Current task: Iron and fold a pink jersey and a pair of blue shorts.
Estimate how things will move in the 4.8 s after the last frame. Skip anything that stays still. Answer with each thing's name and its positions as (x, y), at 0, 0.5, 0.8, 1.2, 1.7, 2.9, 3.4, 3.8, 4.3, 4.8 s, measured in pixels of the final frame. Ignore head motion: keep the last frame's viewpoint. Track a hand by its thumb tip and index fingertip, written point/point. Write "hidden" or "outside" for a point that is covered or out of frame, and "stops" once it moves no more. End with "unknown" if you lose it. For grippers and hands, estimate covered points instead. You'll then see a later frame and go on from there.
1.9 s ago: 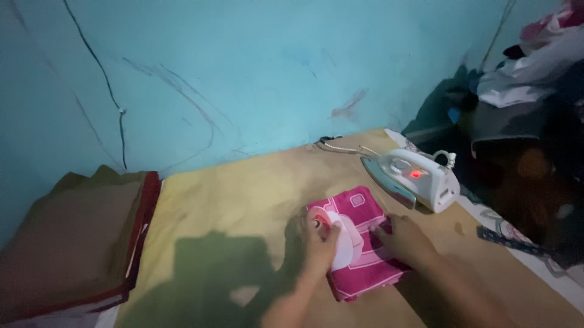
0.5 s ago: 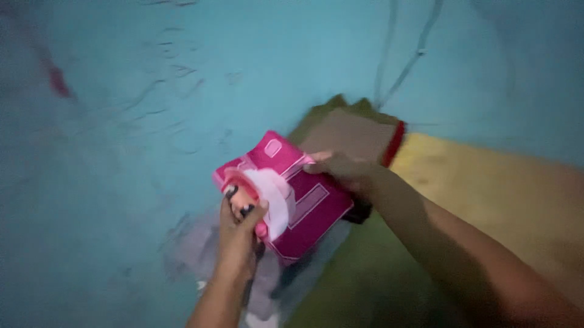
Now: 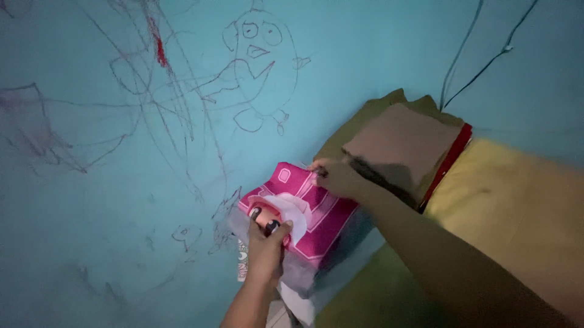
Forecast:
pink jersey with cartoon print: (297, 214) (300, 217) (320, 210) stops
left hand: (287, 227)/(266, 212) (285, 208)/(267, 192) (305, 207)/(280, 188) (535, 227)/(498, 188) outside outside unknown
right hand: (311, 183)/(311, 175) (309, 214)/(309, 184) (343, 220)/(344, 189) outside outside unknown

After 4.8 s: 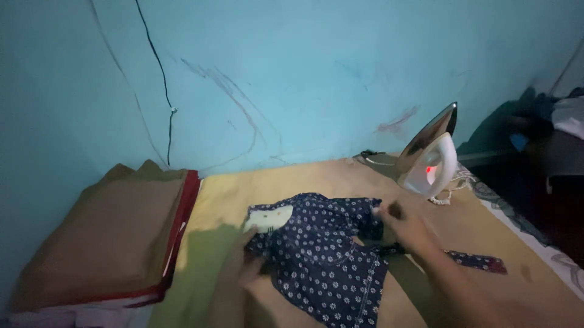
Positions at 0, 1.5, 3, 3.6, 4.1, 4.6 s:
white and light blue iron: (431, 159) (431, 159) (431, 159) (404, 178) (341, 228) (332, 247)
navy floral overall shorts: (319, 251) (287, 212) (326, 232) (324, 233) (313, 224) (309, 221)
left hand: (254, 227)/(264, 218) (293, 229)/(243, 184) (250, 268)/(253, 243) (267, 258)/(262, 244) (263, 246)/(256, 239) (256, 236)/(239, 226)
right hand: (377, 206)/(382, 208) (349, 173)/(335, 176) (424, 227)/(418, 217) (402, 171)/(409, 167) (329, 219)/(342, 204) (319, 243)/(334, 227)

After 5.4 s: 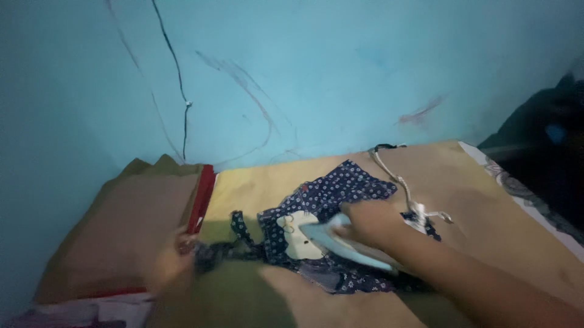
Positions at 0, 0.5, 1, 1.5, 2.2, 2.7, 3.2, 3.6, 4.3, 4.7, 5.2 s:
white and light blue iron: (351, 241) (401, 248) (397, 241) (338, 183) (364, 212) (318, 211) (329, 233) (336, 236) (365, 216) (351, 178) (377, 199)
navy floral overall shorts: (324, 219) (344, 227) (339, 230) (339, 230) (340, 232) (337, 239) (332, 216) (343, 219) stops
left hand: (189, 245)/(181, 229) (279, 220)/(278, 206) (295, 230)/(277, 214) (294, 230)/(275, 217) (278, 221)/(267, 218) (278, 226)/(264, 216) (262, 217)/(257, 214) (285, 204)/(280, 193) (318, 228)/(296, 211) stops
right hand: (335, 231)/(351, 217) (380, 238)/(395, 219) (378, 229)/(392, 215) (330, 170)/(344, 171) (346, 202)/(359, 190) (310, 202)/(323, 188) (318, 235)/(327, 217) (315, 237)/(330, 220) (348, 207)/(361, 192) (337, 167)/(351, 163) (362, 186)/(376, 179)

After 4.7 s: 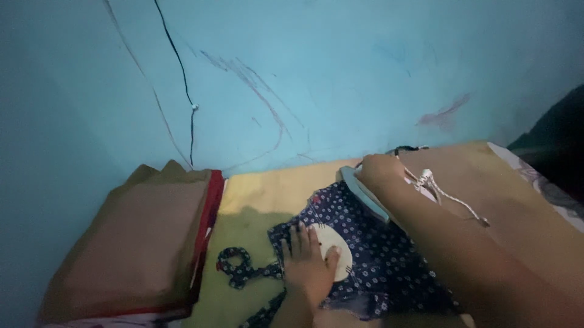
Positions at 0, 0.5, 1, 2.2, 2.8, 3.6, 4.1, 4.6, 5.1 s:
white and light blue iron: (374, 193) (406, 218) (449, 271) (357, 266) (478, 264) outside stops
navy floral overall shorts: (360, 251) (360, 251) (360, 251) (360, 251) (360, 251) (434, 327) outside (351, 293) (391, 295)
left hand: (336, 250)/(308, 228) (336, 251)/(309, 227) (299, 244)/(284, 230) (302, 226)/(286, 211) (335, 268)/(319, 239) (315, 312)/(314, 306) (278, 296)/(281, 297) (281, 276)/(274, 275) (303, 264)/(288, 268)
right hand: (355, 176)/(369, 171) (385, 198)/(400, 190) (419, 250)/(434, 229) (326, 251)/(343, 232) (449, 238)/(466, 215) (537, 327)/(504, 278) (508, 232)/(496, 224) (363, 239)/(366, 213) (420, 241)/(427, 214)

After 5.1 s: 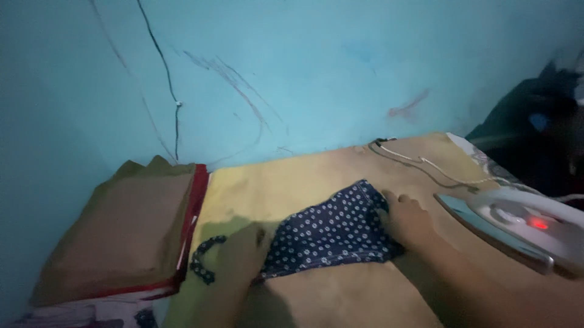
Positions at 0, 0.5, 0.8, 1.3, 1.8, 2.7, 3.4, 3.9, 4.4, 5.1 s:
white and light blue iron: (516, 228) (516, 228) (516, 228) (520, 227) (394, 240) (356, 217) (369, 205) (309, 225) (299, 248) (395, 207)
navy floral overall shorts: (328, 233) (348, 231) (339, 235) stops
left hand: (275, 235)/(263, 240) (300, 221)/(290, 213) (330, 235)/(314, 208) (287, 228)/(276, 230) (290, 228)/(279, 234) (277, 224)/(272, 232) (258, 223)/(252, 223) (251, 242)/(240, 234) (230, 226)/(226, 228) (305, 238)/(280, 216)
right hand: (376, 212)/(382, 190) (394, 218)/(389, 201) (349, 232)/(359, 201) (489, 199)/(495, 185) (371, 218)/(364, 203) (337, 195)/(335, 186) (353, 187)/(354, 176) (294, 221)/(293, 203) (290, 247)/(282, 227) (372, 196)/(372, 179)

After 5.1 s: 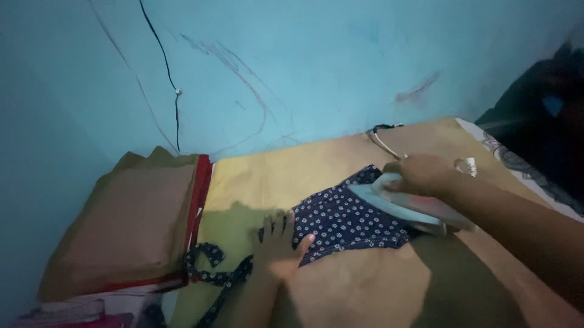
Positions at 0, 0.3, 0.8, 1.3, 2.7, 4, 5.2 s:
white and light blue iron: (409, 202) (418, 201) (485, 201) (506, 203) stops
navy floral overall shorts: (336, 220) (336, 220) (341, 222) (344, 227) (216, 267) (240, 266) (254, 227)
left hand: (312, 234)/(286, 210) (304, 237)/(282, 216) (225, 293)/(226, 276) (165, 299)/(165, 290) (226, 240)/(252, 210) (237, 242)/(227, 211) (295, 264)/(283, 239)
right hand: (382, 191)/(382, 172) (391, 184)/(395, 166) (449, 181)/(455, 165) (285, 301)/(281, 257) (364, 125)/(347, 118) (402, 180)/(394, 172) (448, 255)/(436, 237)

